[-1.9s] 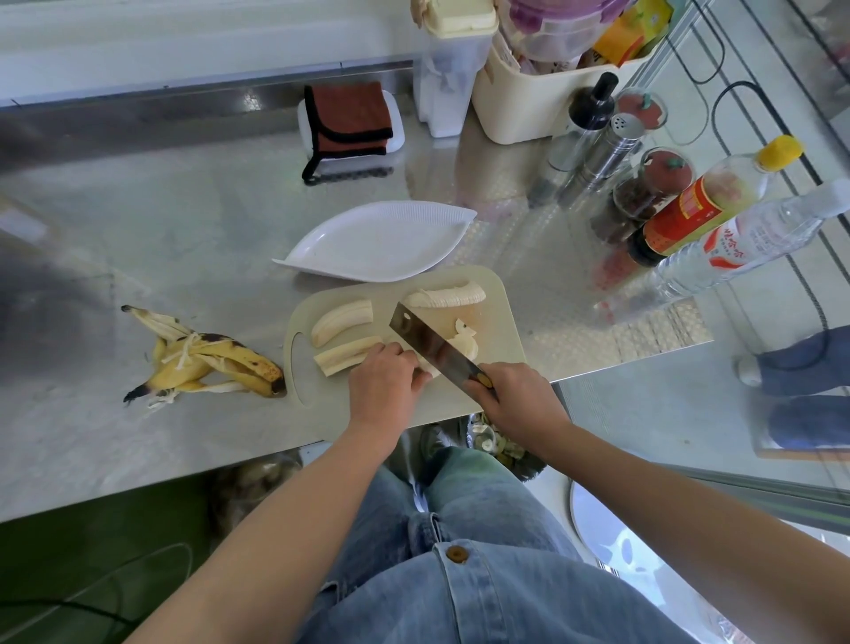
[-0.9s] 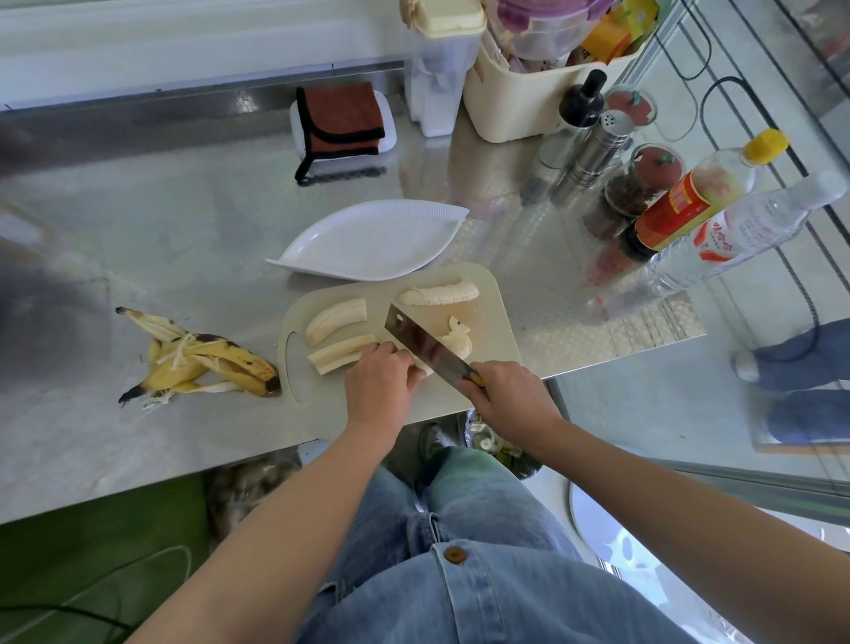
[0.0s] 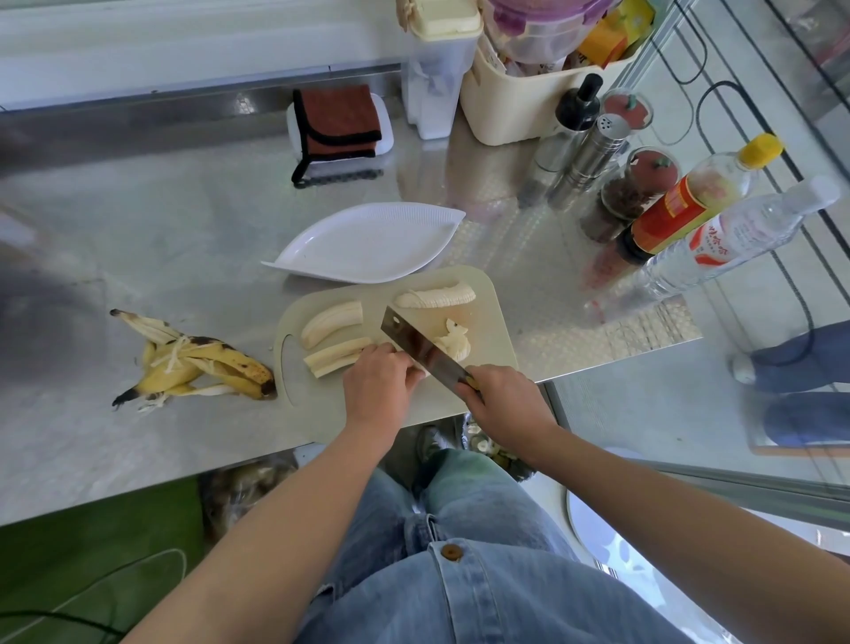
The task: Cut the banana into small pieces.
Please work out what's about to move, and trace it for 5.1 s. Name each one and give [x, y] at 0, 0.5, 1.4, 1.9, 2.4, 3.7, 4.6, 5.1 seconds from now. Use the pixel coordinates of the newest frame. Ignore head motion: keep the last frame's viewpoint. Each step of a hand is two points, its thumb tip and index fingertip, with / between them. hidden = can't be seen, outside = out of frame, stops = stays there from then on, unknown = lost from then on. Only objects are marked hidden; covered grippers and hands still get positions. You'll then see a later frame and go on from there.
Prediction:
kitchen knife with black and yellow handle: [433, 356] [433, 354] [428, 357] [439, 359] [478, 373] [462, 326] [466, 317] [462, 326]
partly sliced peeled banana piece: [448, 348] [448, 348] [445, 350] [447, 347] [439, 351] [436, 315] [437, 304] [441, 313]
left hand: [421, 369]/[411, 369] [420, 369]/[406, 368] [421, 369]/[409, 370] [405, 370]/[398, 371] [371, 366]/[385, 342] [359, 350]/[369, 322] stops
right hand: [457, 380]/[475, 396] [457, 380]/[475, 398] [454, 381]/[469, 395] [470, 382]/[487, 394] [501, 378]/[499, 372] [481, 321]/[485, 319] [487, 312]/[493, 310] [482, 322]/[486, 323]

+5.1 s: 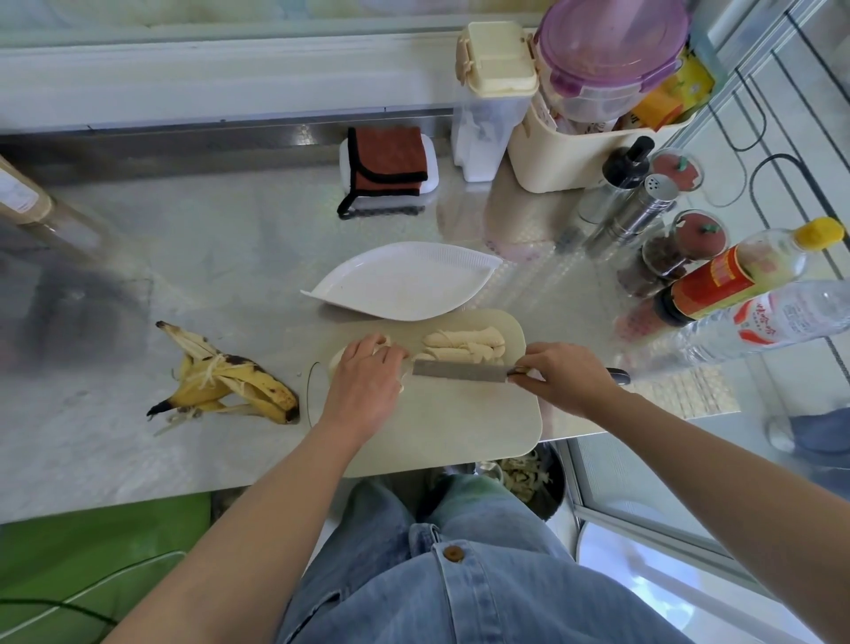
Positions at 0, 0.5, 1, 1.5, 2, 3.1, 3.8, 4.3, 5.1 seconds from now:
kitchen knife with black and yellow handle: [487, 373] [466, 379] [462, 392] [456, 402] [471, 392] [464, 400] stops
peeled banana piece with dark streak: hidden [367, 402] [376, 421] [391, 424] [418, 416] stops
left hand: [388, 383]/[399, 364] [373, 418]/[360, 398] [387, 402]/[384, 393] [394, 420]/[392, 398] [410, 424]/[410, 407] [412, 426]/[420, 401] stops
right hand: [509, 372]/[513, 372] [493, 404]/[520, 421] [485, 419]/[505, 440] [476, 433]/[496, 453] [492, 424]/[515, 447] [487, 428]/[505, 448] stops

